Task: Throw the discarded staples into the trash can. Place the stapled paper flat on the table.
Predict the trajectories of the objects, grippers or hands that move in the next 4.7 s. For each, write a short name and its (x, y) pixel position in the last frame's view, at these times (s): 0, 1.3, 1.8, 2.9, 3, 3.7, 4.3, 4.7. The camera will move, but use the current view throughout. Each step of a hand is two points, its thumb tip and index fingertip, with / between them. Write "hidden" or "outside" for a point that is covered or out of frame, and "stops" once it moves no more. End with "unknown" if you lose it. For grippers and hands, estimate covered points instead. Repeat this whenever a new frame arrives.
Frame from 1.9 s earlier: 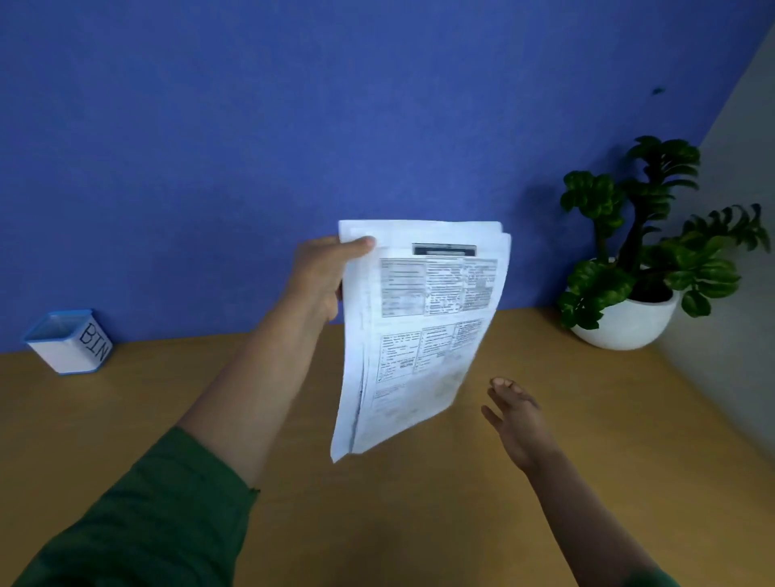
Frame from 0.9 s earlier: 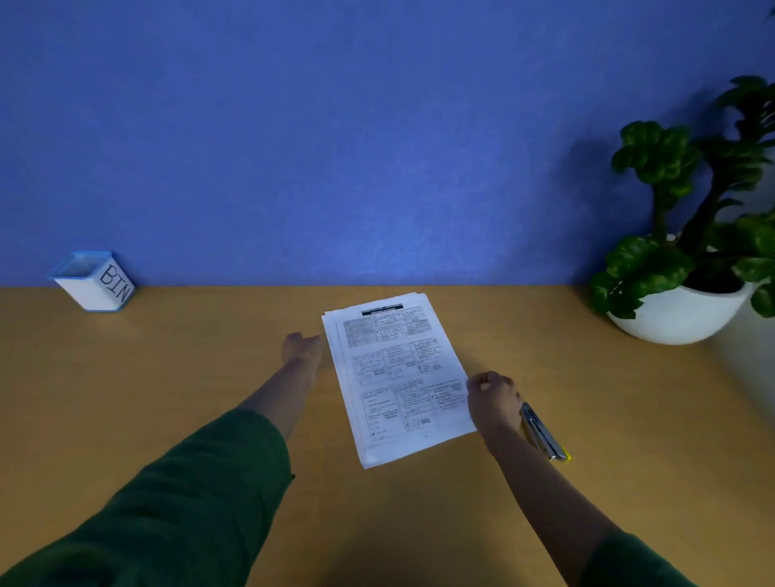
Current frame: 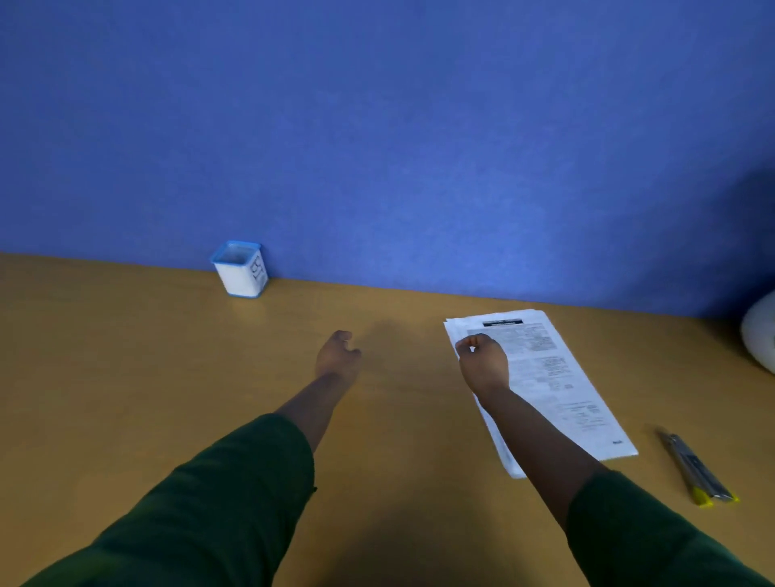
small discarded staples: (466, 345) (247, 248) hidden hidden hidden hidden hidden hidden
left hand: (353, 349)/(346, 334) (231, 335)/(225, 316) (232, 334)/(225, 315) (313, 347)/(306, 326) (326, 355)/(316, 332) (495, 379)/(470, 358) (519, 374)/(476, 362) (521, 359)/(516, 377)
right hand: (463, 342)/(459, 346) (250, 247)/(248, 251) (247, 239)/(245, 246) (389, 310)/(390, 319) (415, 324)/(416, 334) (605, 391)/(608, 401) (568, 387)/(605, 372) (557, 409)/(589, 377)

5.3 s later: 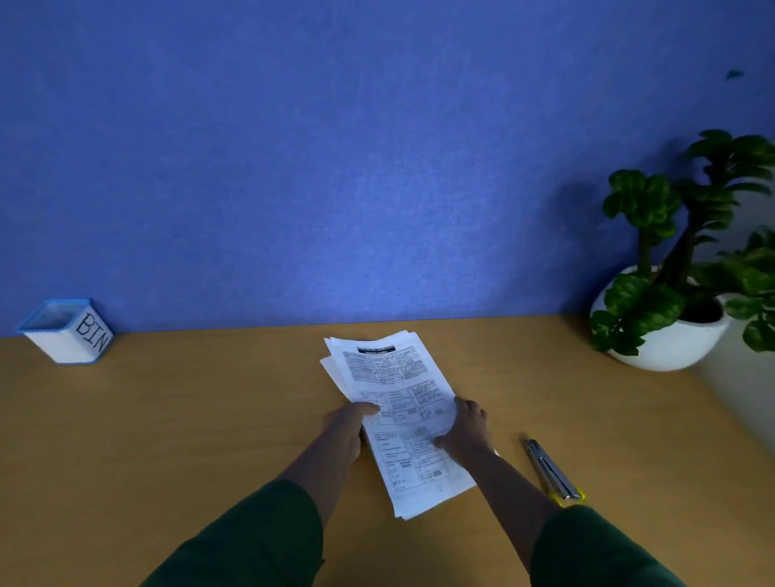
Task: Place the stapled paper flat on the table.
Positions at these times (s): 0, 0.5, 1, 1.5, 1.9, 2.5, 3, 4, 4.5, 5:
stack of printed paper sheets: (403, 415) (392, 375) (398, 376) (393, 373) (393, 384) (390, 385) (385, 331) (383, 341) (385, 359) (386, 349)
left hand: (384, 416)/(376, 415) (363, 390)/(361, 380) (303, 369)/(304, 355) (302, 370)/(311, 357) (306, 377)/(314, 364) (308, 381)/(314, 367) (326, 373)/(324, 360) (343, 378)/(342, 357) (340, 391)/(341, 372) (334, 374)/(339, 362)
right hand: (430, 439)/(458, 394) (448, 414)/(514, 420) (470, 405)/(470, 396) (467, 385)/(464, 371) (463, 389)/(461, 374) (461, 389)/(463, 374) (429, 392)/(454, 402) (418, 377)/(417, 364) (412, 405)/(415, 384) (410, 397)/(410, 381)

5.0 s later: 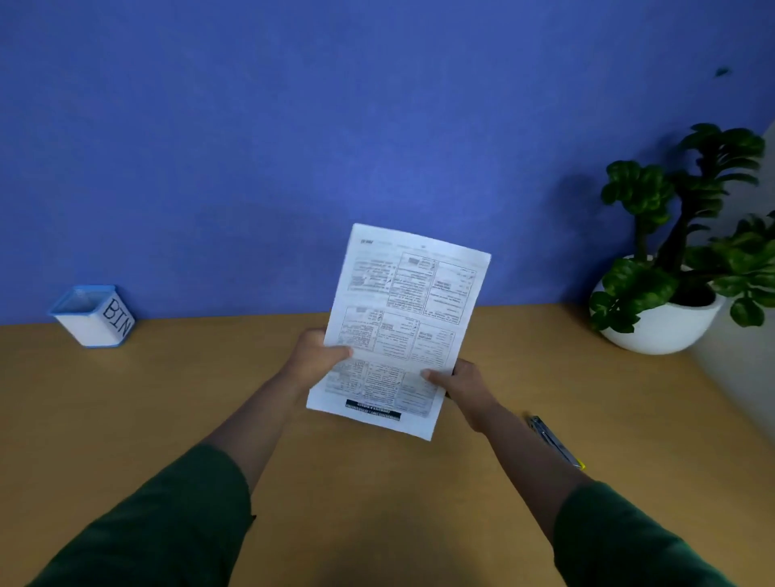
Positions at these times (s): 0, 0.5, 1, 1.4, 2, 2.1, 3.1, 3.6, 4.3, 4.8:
stack of printed paper sheets: (398, 329) (425, 353) (417, 373) (391, 428) (374, 422) (374, 418) (375, 427) (374, 430) (379, 434) (378, 428)
yellow and silver stapler: (556, 443) (556, 443) (556, 443) (556, 443) (556, 443) (556, 443) (546, 442) (495, 355) (498, 343) (485, 330)
left hand: (350, 351)/(354, 342) (354, 354)/(307, 321) (369, 399)/(366, 388) (338, 349)/(348, 350) (387, 340)/(380, 339) (387, 338)/(384, 345) (391, 342)/(389, 353) (391, 345)/(387, 358) (399, 345)/(400, 353) (409, 342)/(406, 354)
right hand: (421, 373)/(421, 360) (425, 392)/(432, 390) (421, 401)/(421, 405) (412, 348)/(435, 302) (429, 355)/(431, 360) (428, 356)/(427, 359) (539, 442)/(553, 436) (474, 356)/(498, 349) (461, 342)/(472, 356) (455, 315)/(460, 320)

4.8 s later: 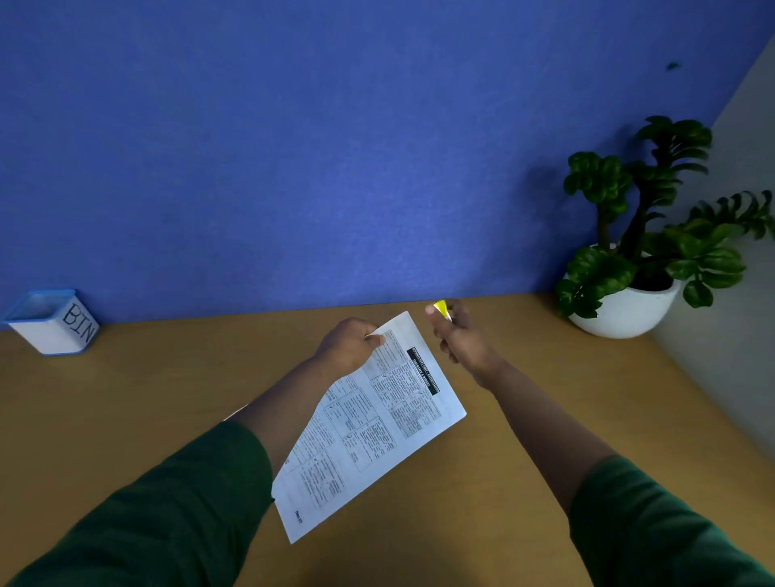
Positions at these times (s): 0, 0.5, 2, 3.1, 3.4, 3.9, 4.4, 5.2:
stack of printed paper sheets: (354, 421) (357, 415) (384, 407) (420, 395) (431, 366) (414, 359) stops
yellow and silver stapler: (446, 317) (421, 329) (493, 440) (542, 477) (542, 477) (542, 477) (542, 477) (522, 376)
left hand: (383, 335)/(380, 347) (390, 334)/(387, 345) (363, 326)/(366, 339) (363, 334)/(366, 339) (393, 379)/(392, 378) (366, 394)/(370, 391) (364, 384)/(370, 386) (342, 395)/(330, 375)
right hand: (426, 306)/(430, 311) (398, 335)/(409, 324) (488, 407)/(485, 427) (482, 422)/(476, 424) (482, 390)/(480, 395) (462, 382)/(463, 384) (493, 414)/(511, 379) (513, 373)/(522, 379)

